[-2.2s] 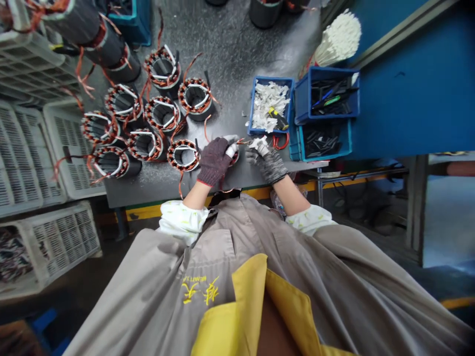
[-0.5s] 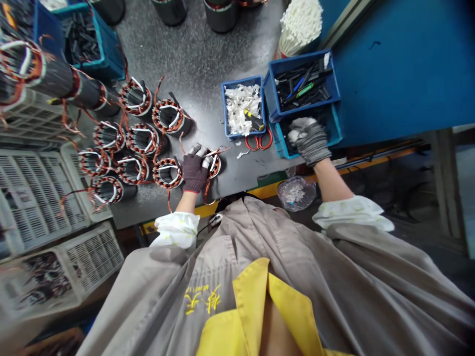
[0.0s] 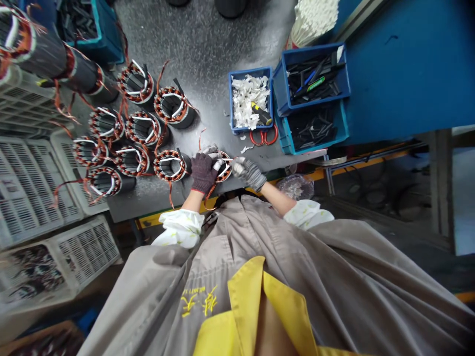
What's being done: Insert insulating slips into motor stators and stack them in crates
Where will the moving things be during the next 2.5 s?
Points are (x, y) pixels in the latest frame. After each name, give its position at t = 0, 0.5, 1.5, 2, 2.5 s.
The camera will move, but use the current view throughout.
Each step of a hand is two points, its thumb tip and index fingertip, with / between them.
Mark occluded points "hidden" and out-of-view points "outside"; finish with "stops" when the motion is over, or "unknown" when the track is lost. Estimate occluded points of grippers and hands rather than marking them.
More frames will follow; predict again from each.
right hand: (229, 159)/(233, 163) (241, 153)/(244, 155) (226, 154)/(226, 156) (196, 139)/(193, 134) (305, 87)/(303, 82)

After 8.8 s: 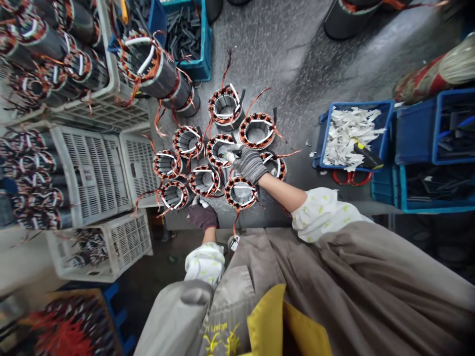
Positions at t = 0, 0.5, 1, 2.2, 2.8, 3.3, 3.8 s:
green marker pen: (225, 154) (224, 153) (192, 143) (207, 185) (199, 168) (178, 159) (170, 165)
right hand: (222, 155)/(225, 152) (218, 148)/(222, 147) (187, 141)/(187, 137) (205, 186)/(207, 183) (199, 164)/(201, 165) (178, 156)/(180, 154) (166, 166)/(170, 163)

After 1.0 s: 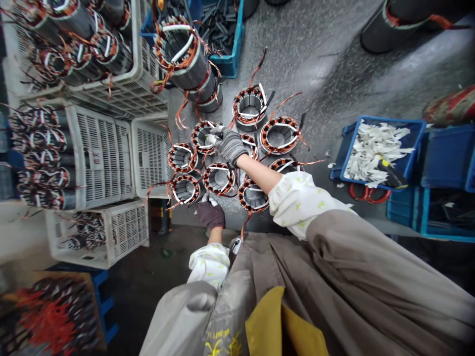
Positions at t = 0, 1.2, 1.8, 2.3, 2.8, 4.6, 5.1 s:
green marker pen: (210, 138) (220, 183) (218, 164) (197, 152) (185, 158) (201, 191) (254, 224)
left hand: (211, 196)/(206, 194) (212, 199)/(210, 196) (213, 199)/(209, 196) (213, 200)/(211, 196) (214, 201)/(211, 198) (218, 196)/(213, 192) (258, 231)/(243, 216)
right hand: (206, 136)/(206, 131) (218, 184)/(220, 180) (218, 160)/(220, 161) (197, 149)/(199, 148) (181, 159)/(185, 156) (199, 180)/(206, 183) (254, 213)/(262, 212)

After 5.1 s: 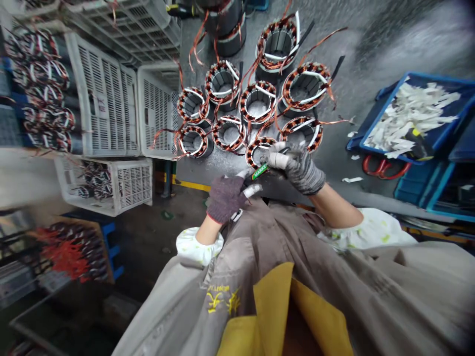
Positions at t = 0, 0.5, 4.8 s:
green marker pen: (259, 172) (342, 142) hidden
copper-wound motor stator: (192, 141) (192, 141) (17, 59)
copper-wound motor stator: (261, 154) (261, 154) (74, 56)
left hand: (260, 185)/(246, 174) (229, 161)/(220, 149) (31, 71)/(30, 62)
right hand: (262, 158)/(268, 162) (350, 155)/(339, 148) (43, 72)/(45, 64)

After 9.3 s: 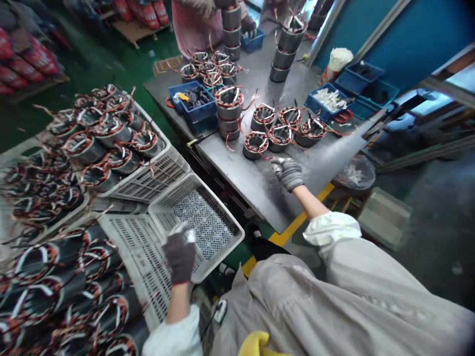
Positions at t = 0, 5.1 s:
copper-wound motor stator: (256, 144) (289, 155)
copper-wound motor stator: (229, 99) (238, 151)
left hand: (206, 219)/(207, 217) (252, 164)/(253, 152)
right hand: (273, 168)/(269, 164) (286, 143)/(277, 144)

